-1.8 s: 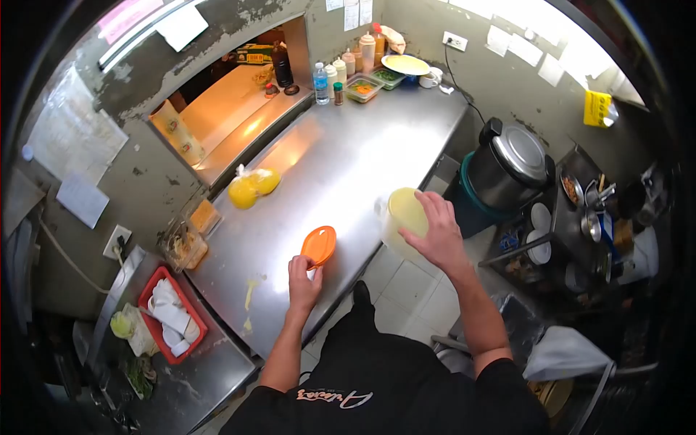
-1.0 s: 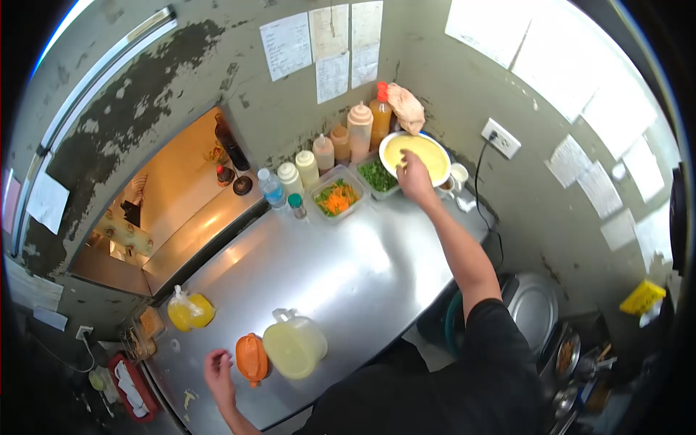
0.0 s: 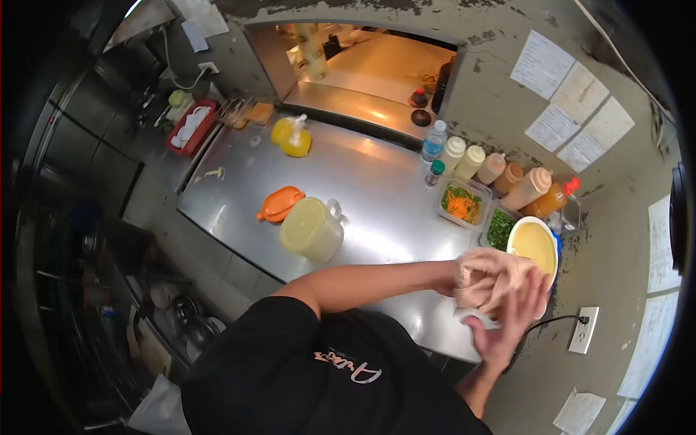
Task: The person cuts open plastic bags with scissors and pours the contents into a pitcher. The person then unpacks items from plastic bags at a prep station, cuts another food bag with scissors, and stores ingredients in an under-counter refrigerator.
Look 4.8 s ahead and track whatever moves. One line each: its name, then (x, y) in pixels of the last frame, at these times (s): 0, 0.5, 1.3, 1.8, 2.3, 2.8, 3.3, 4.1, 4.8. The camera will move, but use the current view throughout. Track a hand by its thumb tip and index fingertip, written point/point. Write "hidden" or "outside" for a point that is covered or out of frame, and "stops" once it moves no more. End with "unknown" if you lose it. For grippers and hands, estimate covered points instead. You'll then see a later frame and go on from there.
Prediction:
translucent plastic pitcher: (311, 228) (311, 228) (301, 215) (406, 151) (419, 245) (409, 248) stops
peach cloth towel: (489, 281) (463, 283) (462, 289) stops
plastic bag of yellow pulp: (297, 141) (297, 141) (293, 145) (315, 177) (332, 195) (336, 208) (364, 263) (371, 270) (378, 265)
plastic bag of yellow pulp: (283, 133) (283, 133) (272, 131) (291, 185) (314, 208) (311, 220) (339, 269) (341, 273) (343, 267)
left hand: (488, 300)/(511, 281) (281, 192)/(297, 189) (289, 131)/(295, 125) (310, 171)/(314, 168) (317, 204)/(323, 183) (327, 215)/(332, 215) (350, 257)/(353, 255) (364, 257)/(370, 259) (367, 265)/(358, 260)
right hand: (467, 316)/(516, 282) (481, 290)/(496, 277) (311, 239)/(308, 193) (408, 240)/(463, 202) (399, 278)/(423, 265) (382, 297)/(399, 289) (359, 272)/(362, 267) (358, 267)/(361, 273) (368, 278)/(379, 267)

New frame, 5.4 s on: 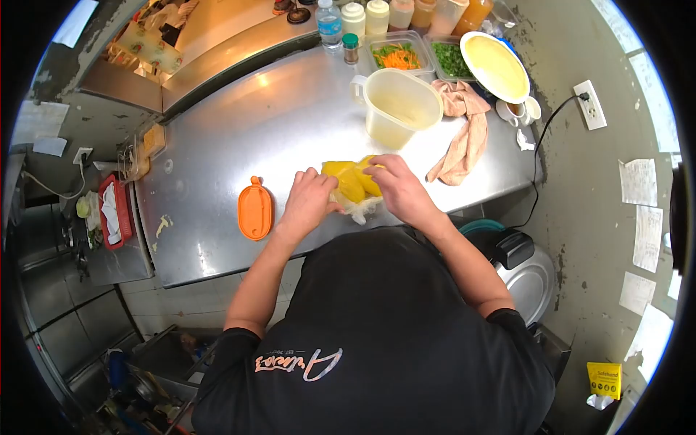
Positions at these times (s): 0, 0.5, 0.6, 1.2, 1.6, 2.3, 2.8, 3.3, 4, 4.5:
plastic bag of yellow pulp: (371, 176) (377, 177) (377, 178) (384, 166) (385, 100) (381, 56) (373, 93) (401, 86) (410, 72) (405, 74)
plastic bag of yellow pulp: (343, 182) (348, 190) (350, 191) (350, 191) (350, 191) (359, 155) stops
left hand: (343, 207)/(335, 185) (353, 185)/(348, 166) (366, 183)/(364, 163) (390, 149)/(399, 135) (383, 68)/(401, 66) (341, 162)/(339, 147) (369, 58)/(389, 48) (405, 50)/(424, 53) (426, 30)/(439, 38) (428, 45)/(425, 59)
right hand: (379, 185)/(370, 172) (386, 172)/(381, 166) (388, 171)/(383, 165) (403, 147)/(398, 138) (399, 65)/(399, 61) (415, 7)/(416, 8) (394, 50)/(392, 46) (415, 35)/(415, 32) (422, 22)/(419, 22) (418, 18)/(410, 23)

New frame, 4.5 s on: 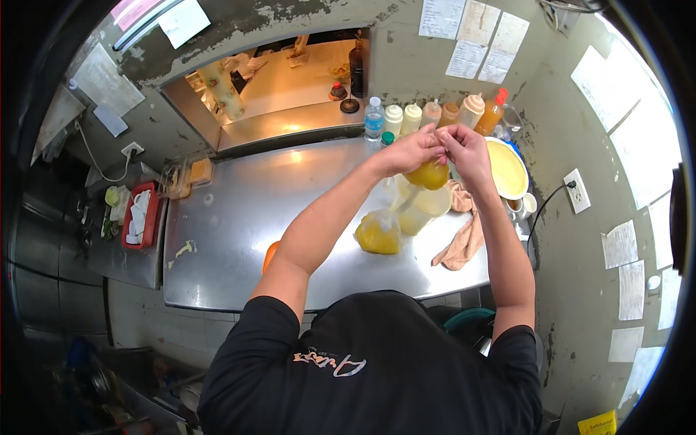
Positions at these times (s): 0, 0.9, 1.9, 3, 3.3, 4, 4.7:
plastic bag of yellow pulp: (427, 172) (432, 176) (431, 177) (404, 177) (399, 183) (396, 192) (404, 192)
left hand: (445, 152)/(442, 162) (448, 161)/(441, 168) (444, 164)/(438, 169) (413, 156)/(398, 167) (408, 162)/(394, 172) (408, 170)/(394, 181) (421, 170)/(403, 180)
right hand: (441, 132)/(436, 135) (449, 135)/(442, 141) (447, 138)/(444, 150) (439, 243)/(437, 242) (442, 243)/(438, 241) (444, 247)/(442, 242) (438, 256)/(436, 249)

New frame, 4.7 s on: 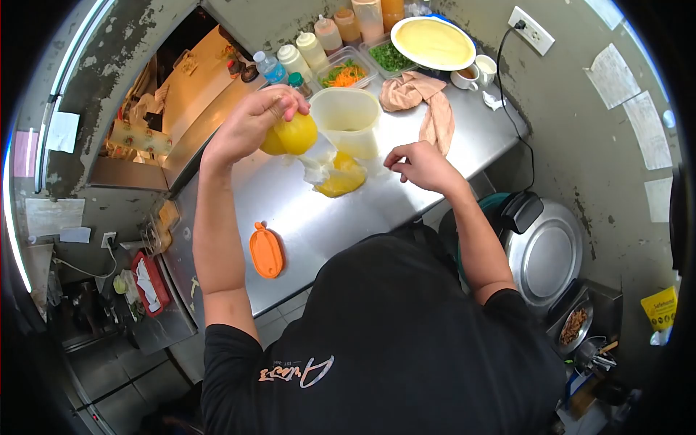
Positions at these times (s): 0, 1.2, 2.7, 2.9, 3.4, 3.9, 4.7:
plastic bag of yellow pulp: (289, 133) (307, 125) (317, 99) (317, 99) (345, 125) (321, 119) (324, 105)
left hand: (292, 99)/(283, 121) (322, 94)/(312, 108) (346, 119)/(343, 120) (343, 123)/(341, 122) (359, 129)/(338, 120) (310, 112)/(303, 98) (327, 108)/(324, 104)
right hand: (395, 171)/(390, 163) (334, 154)/(344, 113) (337, 103)/(313, 100) (338, 102)/(316, 99) (324, 110)/(317, 103) (333, 102)/(310, 100) (349, 116)/(345, 109)

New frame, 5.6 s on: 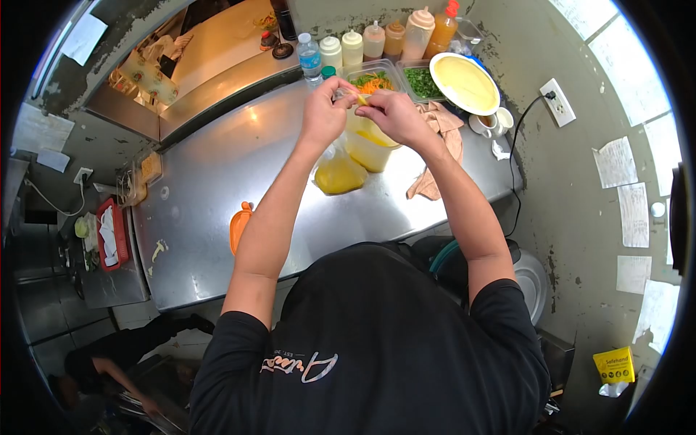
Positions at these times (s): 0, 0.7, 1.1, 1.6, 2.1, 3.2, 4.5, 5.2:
plastic bag of yellow pulp: (358, 100) (355, 95) (344, 101) (262, 198) (304, 210) (282, 185) (249, 174) (269, 191)
plastic bag of yellow pulp: (340, 173) (340, 173) (340, 173) (324, 166) (325, 169) (301, 154) (323, 178) (329, 175)
left hand: (353, 97)/(353, 93) (339, 83)/(340, 80) (322, 95)/(321, 91) (243, 195)/(248, 191) (306, 192)/(302, 189) (258, 170)/(257, 163) (283, 180)/(283, 174) (396, 243)/(402, 243)
right hand: (359, 113)/(366, 110) (370, 122)/(369, 119) (378, 113)/(376, 108) (352, 185)/(347, 176) (329, 159)/(331, 157) (287, 130)/(292, 133) (345, 194)/(341, 181) (439, 333)/(447, 329)

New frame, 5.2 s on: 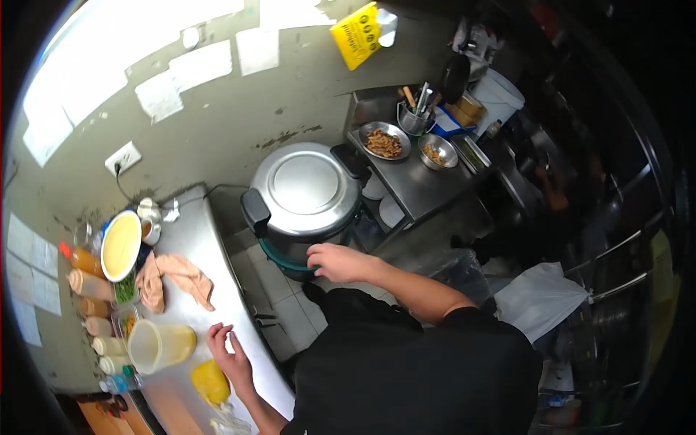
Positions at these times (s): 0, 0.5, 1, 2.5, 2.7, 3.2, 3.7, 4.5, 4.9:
black-handled scissors: hidden hidden hidden hidden hidden (489, 57) (494, 61) (315, 334) (258, 362)
left hand: (231, 336)/(230, 330) (310, 301)/(309, 300) (335, 320)/(334, 321) (345, 251)/(345, 253) (355, 238)/(354, 240) (374, 223)/(373, 225) (375, 280)/(374, 287) (313, 331)/(314, 324) (254, 358)/(250, 357)
right hand: (318, 276)/(313, 268) (368, 181)/(365, 181) (429, 111)/(429, 112) (449, 64)/(451, 61) (504, 49)/(503, 48) (486, 53)/(485, 52) (499, 81)/(495, 78) (328, 316)/(317, 320) (271, 350)/(257, 350)

